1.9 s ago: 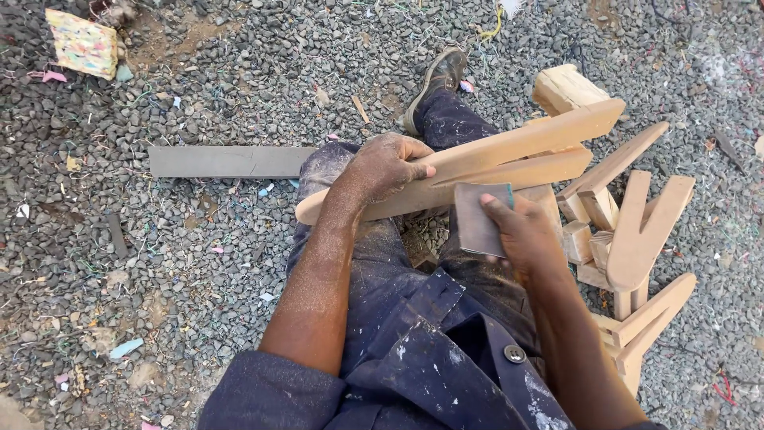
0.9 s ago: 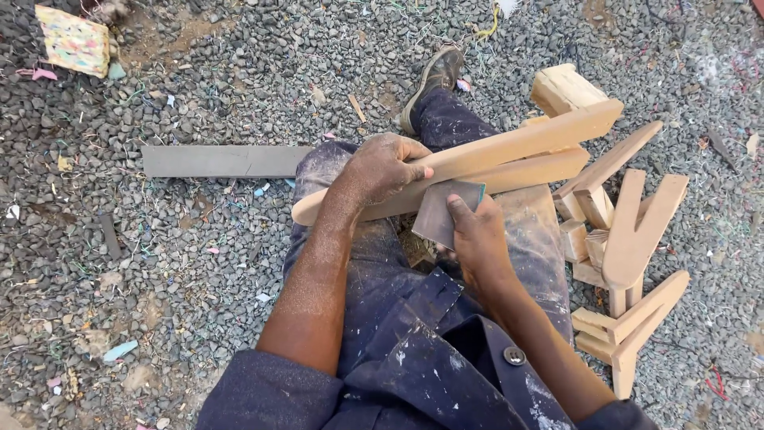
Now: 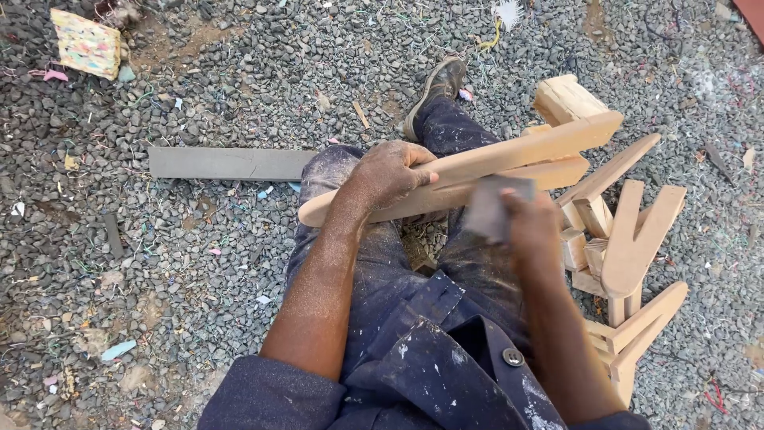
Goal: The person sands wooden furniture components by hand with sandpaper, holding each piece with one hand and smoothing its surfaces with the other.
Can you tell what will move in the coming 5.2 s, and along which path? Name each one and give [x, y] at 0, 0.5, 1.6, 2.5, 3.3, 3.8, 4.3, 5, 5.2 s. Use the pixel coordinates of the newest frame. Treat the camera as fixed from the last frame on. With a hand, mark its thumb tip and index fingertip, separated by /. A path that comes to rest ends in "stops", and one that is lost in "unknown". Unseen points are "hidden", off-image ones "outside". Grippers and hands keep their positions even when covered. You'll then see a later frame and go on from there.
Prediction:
Y-shaped wooden furniture leg: [466, 176] [460, 172] [461, 174] [455, 173] [455, 171] [455, 170] stops
folded grey sandpaper: [495, 207] [449, 206] [456, 214] [493, 206] [445, 208] [448, 213] [457, 215] [423, 227] [437, 223]
left hand: [429, 180]/[436, 170] [427, 179]/[431, 164] [430, 179]/[434, 164] [428, 170]/[432, 167] [431, 177]/[433, 166] [430, 175]/[433, 168] [427, 164]/[430, 168] stops
right hand: [506, 191]/[508, 198] [457, 188]/[455, 199] [460, 196]/[462, 203] [501, 190]/[502, 200] [448, 189]/[449, 198] [452, 197]/[454, 206] [459, 200]/[459, 211] [432, 207]/[437, 215] [448, 204]/[450, 206]

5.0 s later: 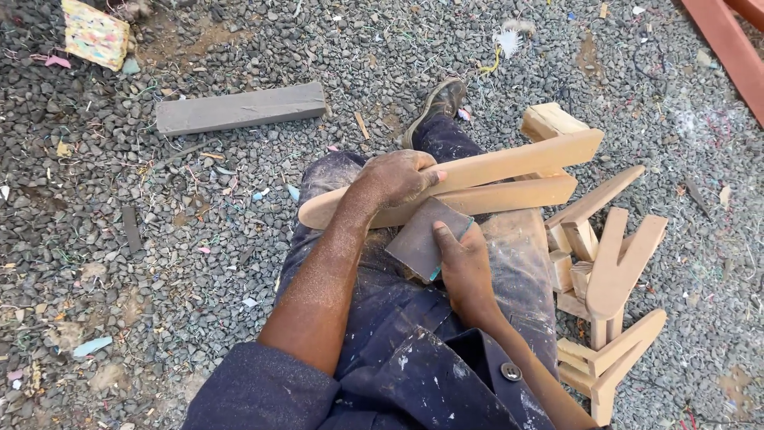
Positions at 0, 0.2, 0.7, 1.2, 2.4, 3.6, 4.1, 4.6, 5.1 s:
folded grey sandpaper: [427, 239] [441, 236] [446, 225] [450, 229] [486, 223] [458, 249] [450, 218] [463, 221] [460, 210]
right hand: [437, 220]/[441, 227] [454, 217]/[454, 220] [461, 209]/[462, 208] [461, 212]/[460, 215] [498, 210]/[496, 212] [465, 231]/[461, 237] [457, 200]/[456, 207] [469, 204]/[467, 210] [469, 195]/[469, 212]

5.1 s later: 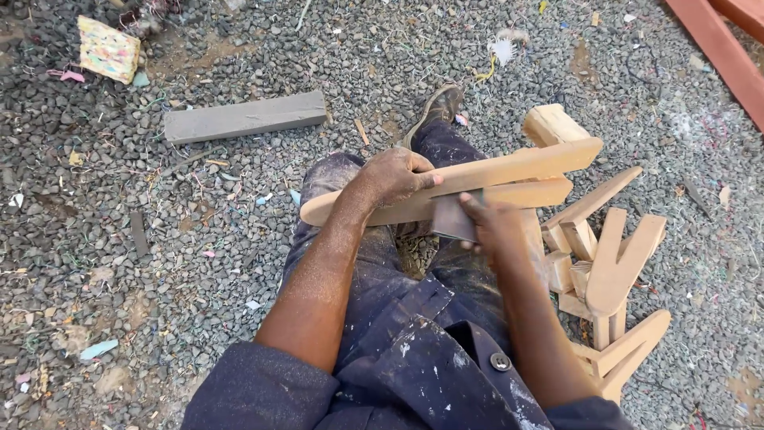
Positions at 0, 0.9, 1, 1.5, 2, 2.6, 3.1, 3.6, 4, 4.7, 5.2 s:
folded grey sandpaper: [457, 215] [459, 212] [458, 211] [457, 208] [458, 209] [457, 204] [454, 204] [453, 206] [452, 205] stops
left hand: [434, 179]/[435, 183] [431, 194]/[433, 176] [432, 193]/[434, 176] [427, 191]/[431, 177] [430, 195]/[428, 184] [430, 197]/[428, 185] [432, 196]/[431, 180] [425, 195]/[426, 184] [423, 186]/[423, 179] stops
right hand: [466, 200]/[467, 217] [456, 211]/[446, 227] [455, 208]/[442, 224] [455, 203]/[445, 218] [453, 207]/[445, 219] [453, 197]/[442, 208] [449, 198]/[434, 208] [448, 202]/[438, 219] [447, 206]/[433, 223] [447, 193]/[437, 206] [446, 190]/[435, 204]

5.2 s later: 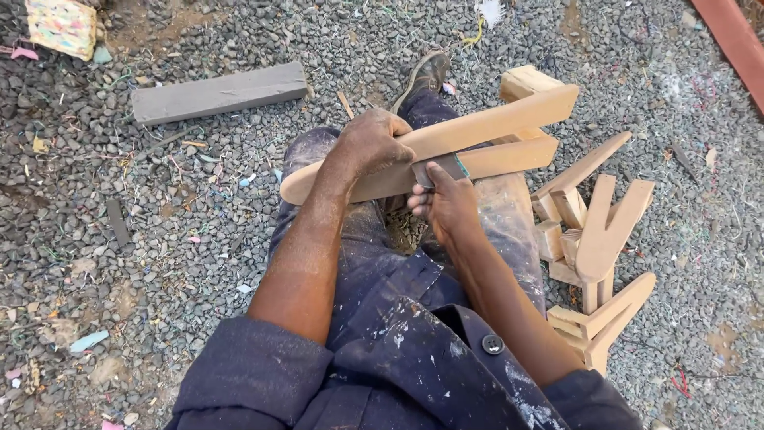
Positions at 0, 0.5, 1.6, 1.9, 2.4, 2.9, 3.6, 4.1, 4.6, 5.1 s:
folded grey sandpaper: [439, 171] [438, 172] [444, 176] [494, 160] [476, 166] [485, 160] [555, 146] [517, 151] [518, 156] [567, 155]
left hand: [410, 158]/[409, 151] [406, 157]/[408, 148] [407, 160]/[414, 146] [411, 157]/[413, 153] [414, 138]/[416, 141] [415, 140]/[411, 144] [411, 145]/[402, 147] [418, 143]/[408, 152] [411, 138]/[413, 152] [411, 134]/[408, 155]
right hand: [434, 161]/[423, 176] [432, 171]/[417, 184] [451, 181]/[448, 188] [494, 160]/[484, 171] [473, 159]/[473, 164] [476, 160]/[466, 168] [562, 150]/[548, 161] [522, 155]/[522, 156] [524, 152]/[527, 147] [562, 167]/[540, 187]

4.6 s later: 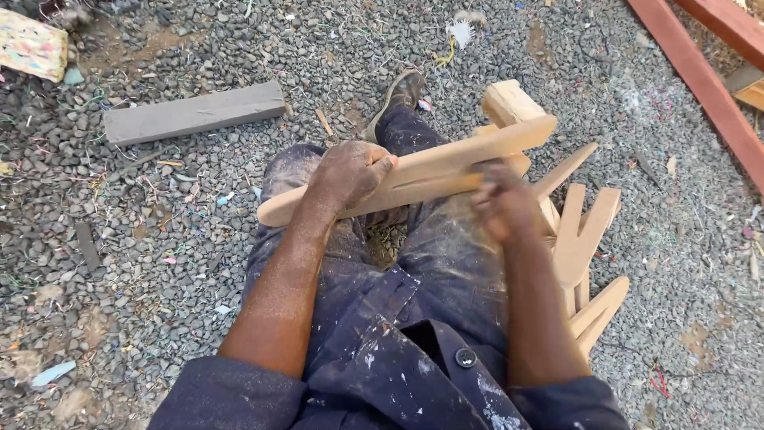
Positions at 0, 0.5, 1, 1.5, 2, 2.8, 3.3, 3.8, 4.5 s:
Y-shaped wooden furniture leg: [411, 178] [410, 179] [408, 179] [417, 191] [417, 194] [417, 187] [418, 188] [410, 187] [420, 188]
folded grey sandpaper: [492, 173] [538, 172] [554, 145] [490, 146] [524, 156] [410, 164] [412, 166] [408, 169] [552, 142]
left hand: [387, 159]/[391, 172] [387, 156]/[386, 176] [389, 173]/[393, 173] [399, 154]/[393, 180] [406, 142]/[393, 166] [402, 133]/[383, 166] [399, 136]/[404, 142] [385, 132]/[371, 165] [382, 122]/[389, 154]
right hand: [497, 169]/[500, 165] [534, 183]/[514, 202] [552, 172]/[563, 132] [492, 175]/[480, 146] [519, 173]/[526, 155] [422, 210]/[403, 164] [415, 203]/[402, 165] [397, 228]/[400, 170] [555, 169]/[542, 142]

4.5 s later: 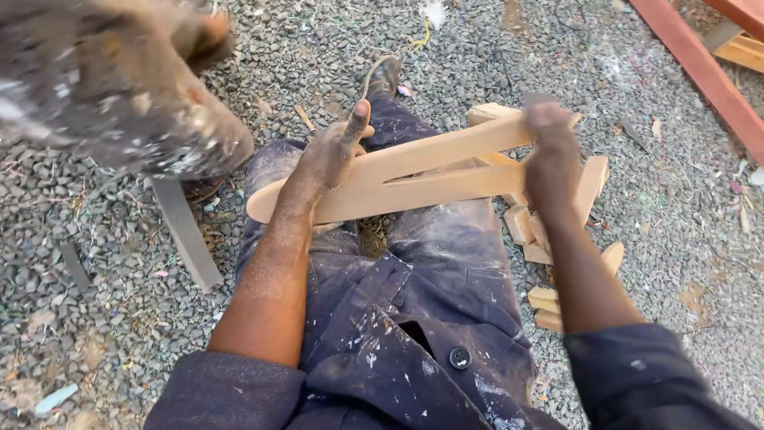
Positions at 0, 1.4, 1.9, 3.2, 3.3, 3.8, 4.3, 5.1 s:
folded grey sandpaper: [542, 112] [416, 152] [396, 161] [439, 138] [492, 131] [475, 219] [459, 204] [416, 193]
left hand: [360, 104]/[372, 137] [371, 126]/[370, 138] [369, 123]/[371, 147] [375, 119]/[375, 147] [385, 146]/[379, 160] [378, 196]/[380, 180] [381, 196]/[376, 177] [374, 191]/[371, 180]
right hand: [546, 141]/[531, 113] [426, 189]/[408, 152] [418, 204]/[389, 173] [453, 165]/[429, 147] [510, 159]/[489, 135] [492, 216]/[488, 219] [460, 204]/[456, 206] [407, 182]/[398, 198]

